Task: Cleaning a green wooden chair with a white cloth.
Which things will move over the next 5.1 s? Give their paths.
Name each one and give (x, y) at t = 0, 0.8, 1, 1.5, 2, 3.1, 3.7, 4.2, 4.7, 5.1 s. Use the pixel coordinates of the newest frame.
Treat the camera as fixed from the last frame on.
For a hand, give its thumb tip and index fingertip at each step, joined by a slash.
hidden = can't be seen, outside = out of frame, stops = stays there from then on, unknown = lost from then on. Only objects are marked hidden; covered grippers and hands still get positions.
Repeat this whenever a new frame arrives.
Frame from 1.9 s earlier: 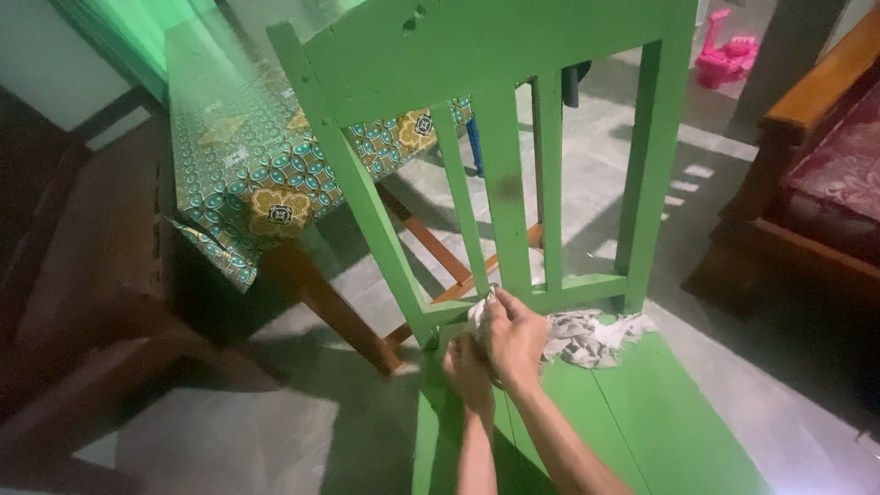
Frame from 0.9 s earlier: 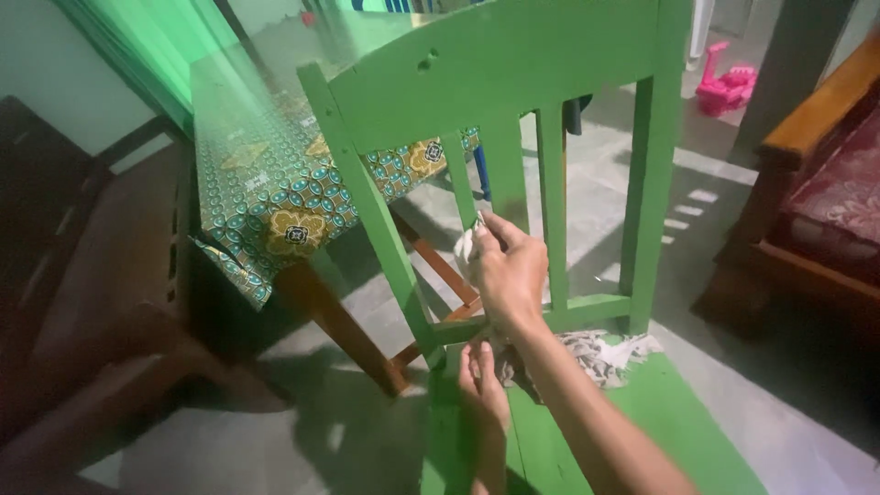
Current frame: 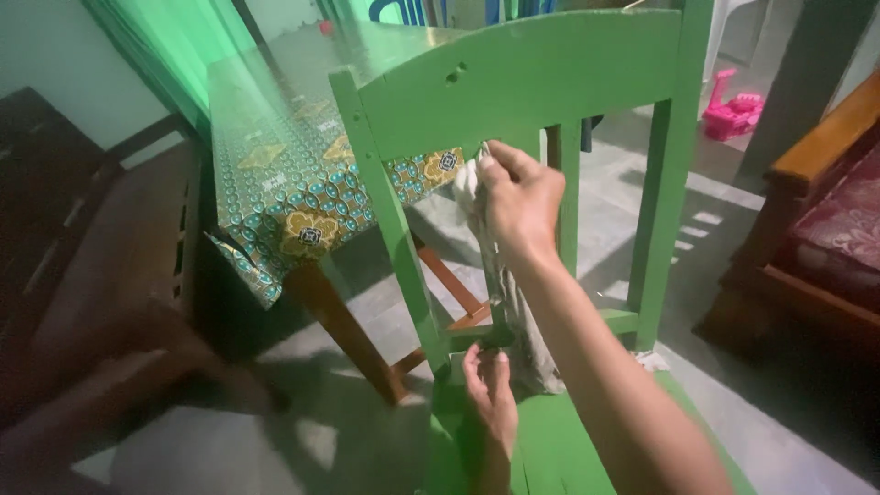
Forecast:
white cloth: (514, 302) (486, 276) (483, 276) (490, 283) (504, 296) (515, 324) (525, 389) (503, 368) (499, 366) (494, 370)
left hand: (499, 358)/(482, 343) (494, 364)/(484, 347) (492, 365)/(480, 348) (491, 368)/(477, 351) (490, 362)/(478, 347) (486, 359)/(475, 348) (476, 325)/(487, 311) (441, 214)/(438, 199) (454, 172)/(450, 163) (458, 177)/(457, 169)
right hand: (490, 161)/(497, 143) (492, 157)/(481, 147) (503, 150)/(492, 150) (501, 153)/(492, 149) (502, 164)/(494, 154) (486, 182)/(494, 172) (486, 315)/(488, 301) (518, 136)/(516, 74) (494, 124)/(518, 33) (488, 125)/(514, 36)

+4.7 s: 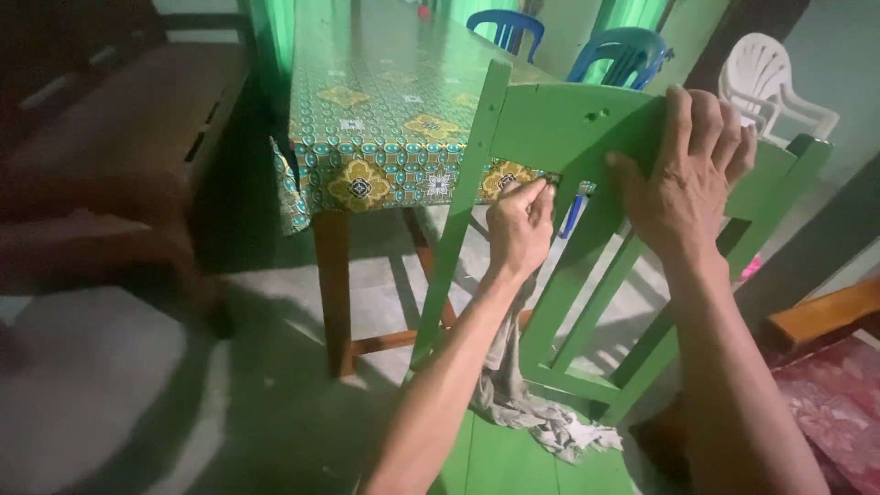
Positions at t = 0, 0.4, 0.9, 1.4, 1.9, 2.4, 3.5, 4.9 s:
white cloth: (509, 378) (505, 379) (505, 384) (497, 389) (505, 394) (509, 405) (519, 405) (526, 409)
left hand: (550, 190)/(546, 181) (553, 195)/(551, 189) (548, 192)/(546, 192) (539, 207)/(546, 202) (524, 242)/(532, 232) (517, 259)/(525, 250) (498, 317)/(509, 311) (488, 343)/(489, 333)
right hand: (609, 165)/(676, 100) (605, 164)/(672, 101) (599, 160)/(670, 100) (604, 163)/(674, 101) (602, 161)/(672, 99) (606, 166)/(680, 99) (614, 159)/(691, 89) (623, 164)/(687, 104)

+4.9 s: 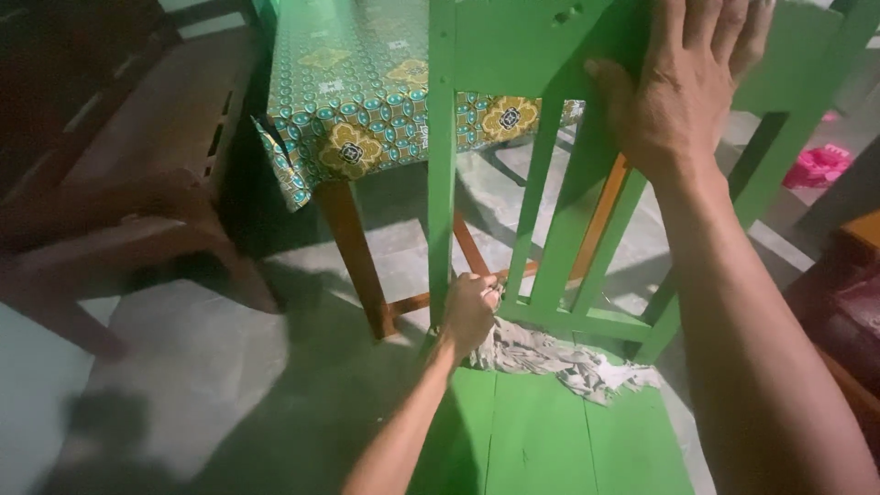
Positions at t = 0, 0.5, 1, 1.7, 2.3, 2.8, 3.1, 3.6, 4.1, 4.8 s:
white cloth: (539, 353) (547, 352) (545, 355) (535, 348) (521, 321) (530, 303) (526, 306) (533, 309) (529, 314) (520, 310)
left hand: (493, 293)/(495, 283) (498, 298)/(499, 303) (496, 294)/(497, 314) (498, 247)/(508, 229) (524, 141)/(526, 142) (537, 116)/(536, 105) (495, 122)/(504, 120) (511, 108)/(517, 106) (509, 108)/(512, 115) (462, 104)/(466, 116)

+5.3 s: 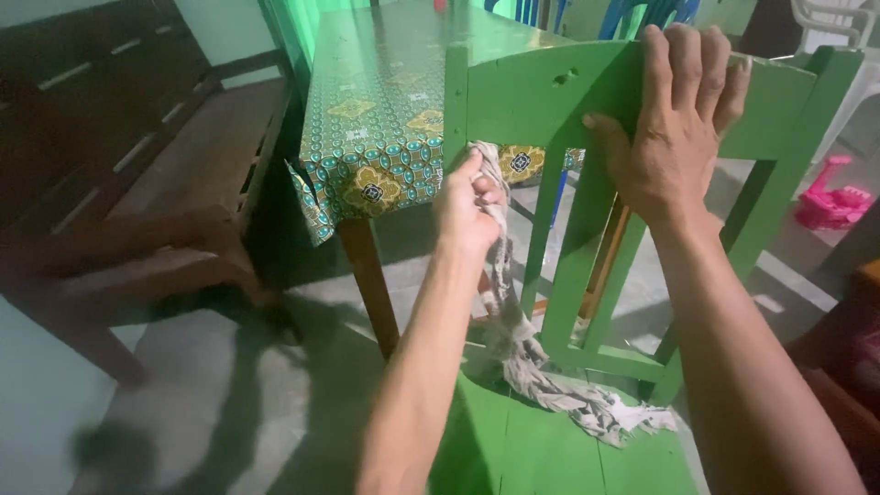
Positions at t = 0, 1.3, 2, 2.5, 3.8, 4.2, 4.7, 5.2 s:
white cloth: (523, 351) (508, 370) (503, 369) (508, 342) (499, 344) (504, 366) (535, 377) (529, 373)
left hand: (475, 151)/(478, 154) (467, 205)/(471, 201) (460, 316)/(456, 298) (495, 289)/(478, 262) (450, 301)/(454, 267) (441, 298)/(453, 268) (415, 289)/(442, 261) (400, 290)/(436, 268)
right hand: (590, 124)/(661, 42) (474, 238)/(486, 202) (473, 200)/(470, 192) (489, 156)/(486, 155) (484, 213)/(475, 177) (478, 248)/(473, 234) (468, 284)/(463, 270) (466, 306)/(462, 298)

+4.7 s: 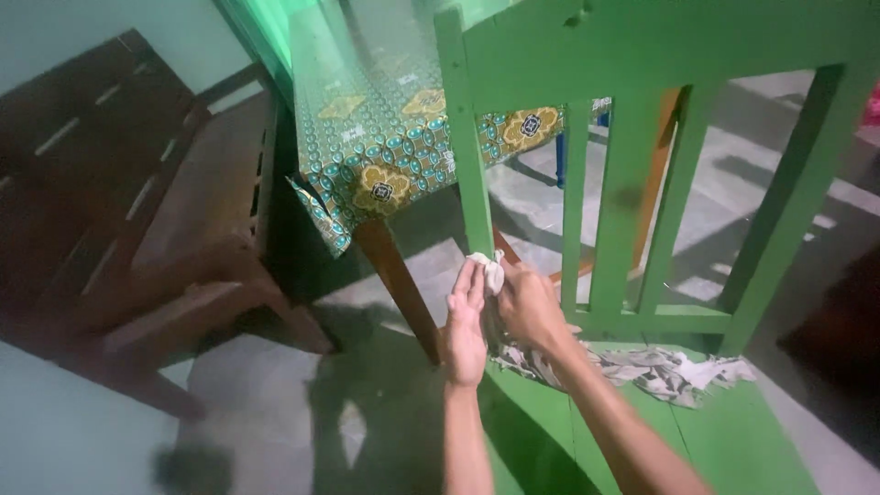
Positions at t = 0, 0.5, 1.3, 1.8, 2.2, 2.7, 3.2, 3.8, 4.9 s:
white cloth: (594, 366) (585, 360) (593, 365) (606, 363) (592, 361) (583, 363) (525, 283) (497, 276) (513, 356)
left hand: (449, 299)/(470, 261) (433, 301)/(465, 269) (425, 305)/(464, 279) (507, 340)/(501, 331) (502, 333)/(504, 341) (458, 305)/(476, 296) (479, 319)/(477, 290) (525, 327)/(517, 314) (500, 369)/(509, 359)
right hand: (502, 280)/(493, 265) (503, 301)/(497, 293) (507, 310)/(505, 313) (541, 321)/(535, 308) (504, 329)/(501, 304) (485, 307)/(486, 294) (475, 77)/(476, 72) (460, 132)/(450, 128) (486, 309)/(472, 294)

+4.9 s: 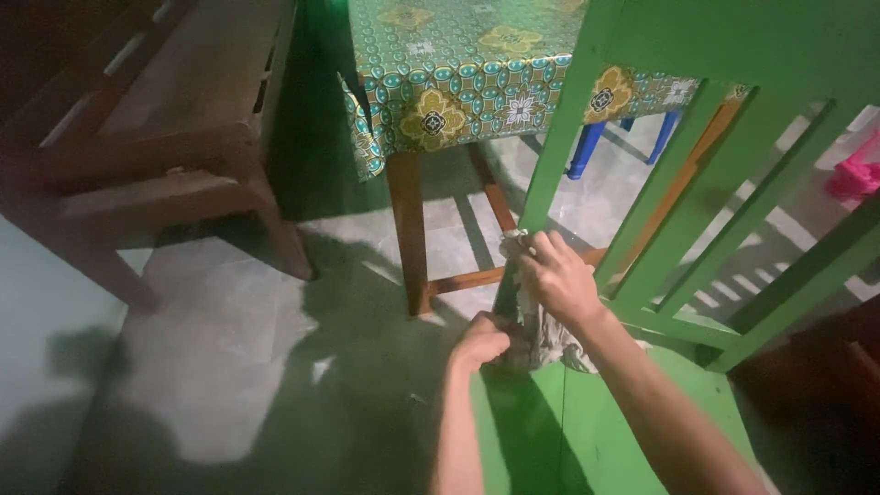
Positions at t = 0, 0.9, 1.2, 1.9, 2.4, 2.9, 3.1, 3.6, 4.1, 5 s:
white cloth: (546, 327) (562, 354) (571, 356) (536, 364) (535, 366) (538, 379) (545, 371) (585, 366) (596, 369) (618, 368)
left hand: (513, 337)/(523, 330) (502, 328)/(499, 324) (501, 327)/(498, 324) (506, 327)/(508, 312) (508, 325)/(505, 311) (508, 328)/(508, 312) (500, 331)/(504, 312) (511, 331)/(509, 312) (513, 329)/(508, 312) (509, 331)/(502, 310)
right hand: (530, 275)/(520, 256) (544, 337)/(536, 324) (523, 330)/(520, 315) (536, 317)/(536, 294) (529, 327)/(523, 301) (537, 337)/(539, 305) (534, 330)/(529, 318) (529, 342)/(535, 317) (550, 342)/(553, 320) (556, 341)/(564, 329)

